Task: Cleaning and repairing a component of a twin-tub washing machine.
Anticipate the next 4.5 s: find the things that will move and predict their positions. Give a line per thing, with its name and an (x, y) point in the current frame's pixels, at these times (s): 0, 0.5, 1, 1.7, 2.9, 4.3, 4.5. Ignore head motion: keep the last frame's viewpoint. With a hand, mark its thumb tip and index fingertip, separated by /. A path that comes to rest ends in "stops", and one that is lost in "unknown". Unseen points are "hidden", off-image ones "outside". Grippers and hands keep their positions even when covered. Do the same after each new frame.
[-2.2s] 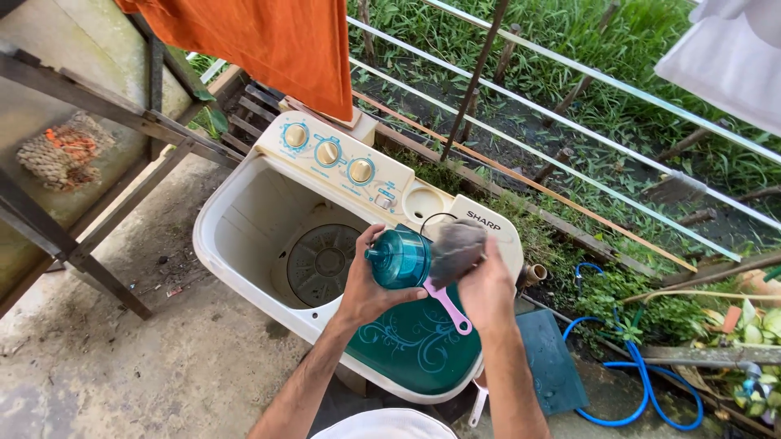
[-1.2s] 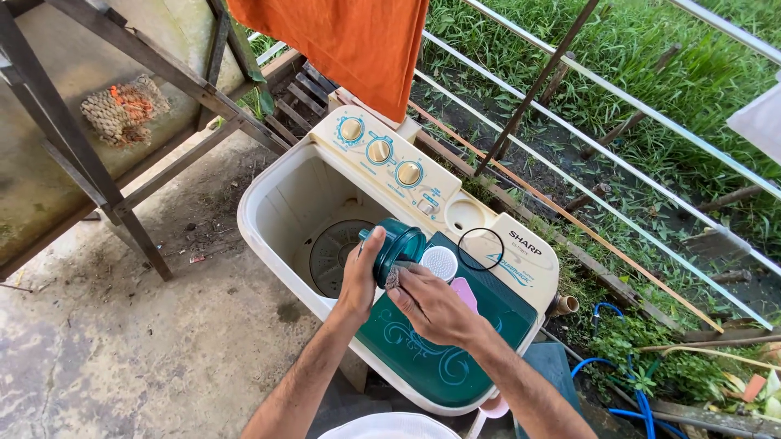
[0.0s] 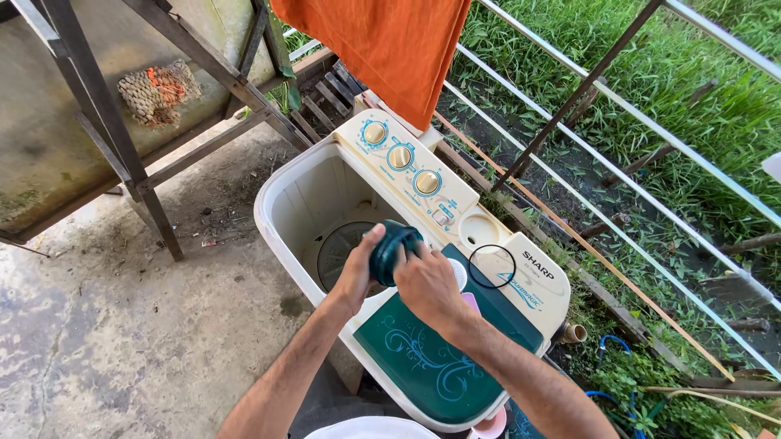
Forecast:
teal plastic filter housing: (393, 251) (377, 245) (359, 239) (241, 256) outside outside (2, 328)
grey cleaning rag: (398, 255) (396, 256) (373, 246) (260, 252) outside hidden (10, 336)
left hand: (375, 229)/(397, 240) (347, 232)/(386, 227) (341, 232)/(358, 236) (225, 261)/(240, 235) outside outside outside/(24, 303)
right hand: (408, 273)/(407, 265) (394, 258)/(392, 238) (366, 266)/(350, 254) (250, 282)/(230, 275) (1, 362)/outside (28, 354)/(33, 344) (24, 352)/(19, 331)

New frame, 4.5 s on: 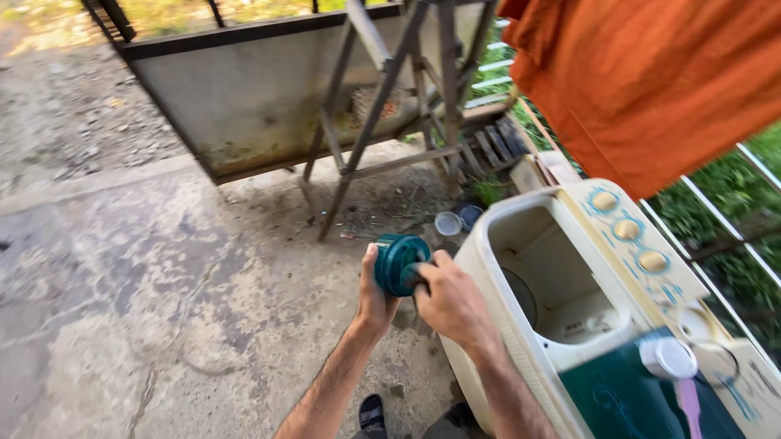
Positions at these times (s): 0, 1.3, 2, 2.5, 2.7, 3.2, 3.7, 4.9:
teal plastic filter housing: (400, 265) (591, 414) (555, 352) (515, 277) (507, 270) (501, 263) (516, 313) (475, 340)
grey cleaning rag: (412, 274) hidden hidden hidden (478, 296) (477, 300) (488, 346) hidden
left hand: (368, 248)/(403, 249) outside/(605, 371) (565, 367)/(564, 321) (496, 297)/(537, 251) (488, 294)/(532, 246) (486, 279)/(521, 236) (497, 335)/(536, 285) (467, 349)/(490, 325)
right hand: (423, 291)/(416, 272) outside/(606, 406) (550, 383)/(531, 369) (501, 304)/(511, 286) (500, 294)/(518, 277) (504, 285)/(502, 274) (520, 332)/(528, 318) (463, 352)/(462, 350)

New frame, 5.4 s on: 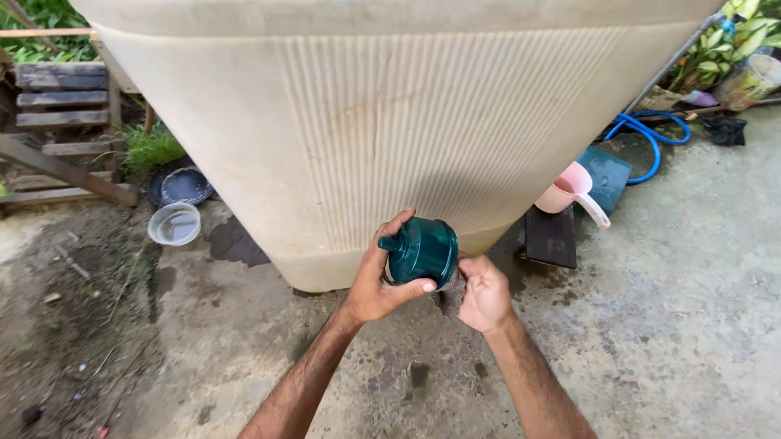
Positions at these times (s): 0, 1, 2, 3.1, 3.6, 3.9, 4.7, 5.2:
teal plastic filter housing: (421, 252) (386, 264) (371, 246) (368, 246) (367, 246) (370, 248) (379, 251) (394, 252)
grey cleaning rag: (449, 285) (416, 254) (375, 255) hidden hidden (371, 280) (381, 293) (404, 296)
left hand: (433, 287)/(409, 212) (362, 234)/(399, 262) (339, 225)/(378, 240) (340, 227)/(377, 243) (339, 229)/(370, 246) (346, 228)/(371, 246) (366, 243)/(369, 247) (378, 245)/(390, 241)
right hand: (468, 257)/(443, 245) (411, 272)/(389, 257) (379, 269)/(378, 254) (365, 266)/(362, 252) (367, 268)/(359, 247) (369, 267)/(365, 249) (383, 272)/(385, 267) (404, 265)/(397, 275)

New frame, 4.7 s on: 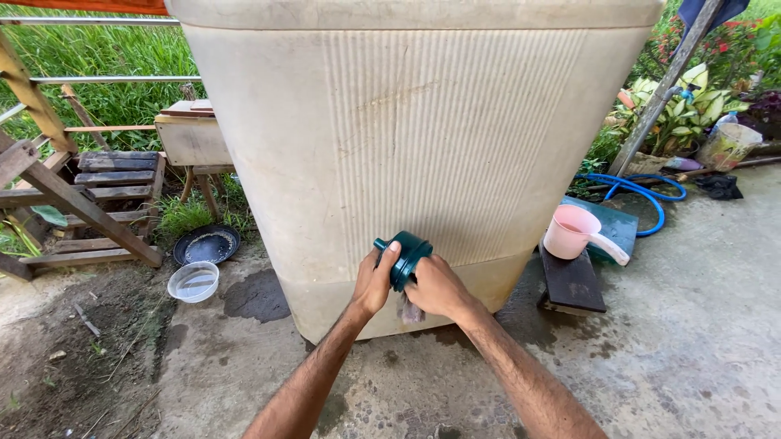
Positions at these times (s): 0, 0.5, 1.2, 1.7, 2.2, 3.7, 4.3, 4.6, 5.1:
teal plastic filter housing: (406, 259) (422, 260) (441, 237) (448, 249) (448, 244) (446, 238) (465, 272) (449, 271) (438, 237)
grey cleaning rag: (410, 306) (435, 308) (450, 268) (463, 271) (448, 266) (452, 263) (494, 265) (471, 260) (454, 252)
left hand: (394, 244)/(395, 261) (406, 246)/(416, 254) (437, 236)/(424, 227) (460, 258)/(435, 230) (418, 213)/(440, 242) (445, 230)/(432, 212) (476, 312)/(485, 262) (464, 304)/(462, 252) (444, 252)/(424, 210)
right hand: (411, 282)/(412, 278) (433, 274)/(426, 285) (455, 255)/(446, 255) (484, 242)/(463, 261) (460, 255)/(451, 260) (471, 235)/(455, 256) (478, 224)/(466, 234) (466, 225)/(452, 236) (472, 226)/(452, 251)

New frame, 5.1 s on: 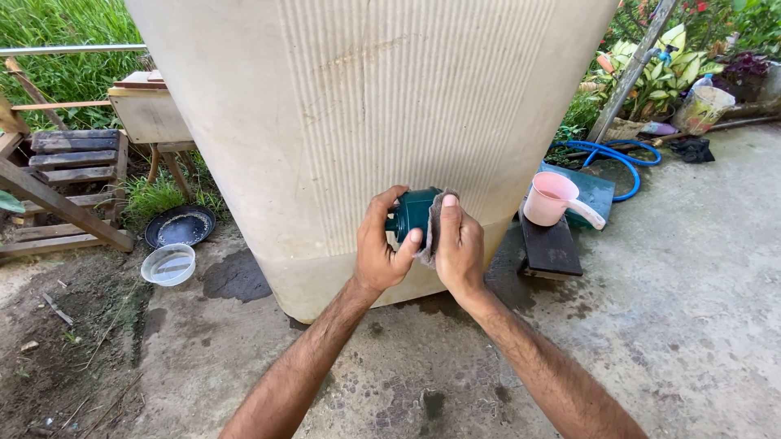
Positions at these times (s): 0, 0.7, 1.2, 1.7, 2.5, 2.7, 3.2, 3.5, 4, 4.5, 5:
teal plastic filter housing: (415, 215) (399, 205) (420, 227) (444, 251) (508, 171) (577, 87) outside outside outside hidden outside
grey cleaning rag: (432, 229) (444, 192) (423, 199) (455, 240) (516, 205) (541, 191) (666, 88) (736, 6) outside outside outside
left hand: (422, 230)/(400, 188) (372, 183)/(385, 194) (395, 203)/(406, 212) (432, 228)/(430, 213) (476, 137)/(482, 128) (597, 30)/(556, 13) outside outside unknown
right hand: (449, 202)/(430, 229) (457, 193)/(460, 176) (407, 228)/(405, 202) (444, 205)/(431, 204) (504, 172)/(488, 170) (540, 121)/(538, 113) outside outside outside outside outside

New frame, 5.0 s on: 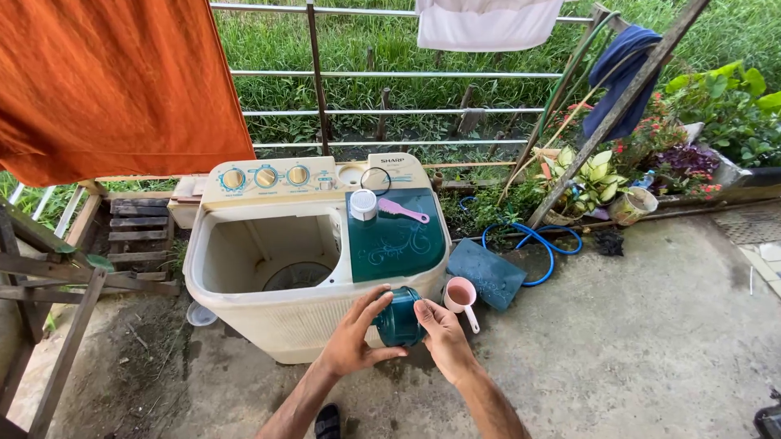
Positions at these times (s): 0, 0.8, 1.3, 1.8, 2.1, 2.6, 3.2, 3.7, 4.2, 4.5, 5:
teal plastic filter housing: (398, 317) (356, 244) (357, 225) (360, 208) (358, 199) (361, 193) (373, 174) (389, 163) (382, 169) (374, 176) (360, 167)
grey cleaning rag: (425, 323) (420, 249) (395, 225) (404, 233) stops
black rubber O-ring: (375, 182) (375, 182) (375, 182) (375, 182) (382, 178) (383, 187) (401, 154) (403, 151) (396, 159) (385, 170) (370, 162)
left hand: (404, 358)/(389, 293) (366, 266)/(344, 226) (371, 236)/(344, 214) (372, 213)/(339, 205) (366, 200)/(337, 199) (370, 194)/(342, 195) (366, 175)/(353, 173) (391, 163)/(369, 162) (388, 169)/(364, 166) (382, 177)/(354, 173) (365, 168)/(341, 165)
right hand: (423, 303)/(403, 307) (425, 240)/(427, 237) (399, 228)/(396, 213) (397, 203)/(393, 192) (396, 179)/(393, 171) (387, 173)/(387, 170) (408, 139)/(406, 139) (411, 128)/(408, 131) (403, 135)/(401, 137) (390, 147)/(384, 147) (373, 138)/(369, 140)

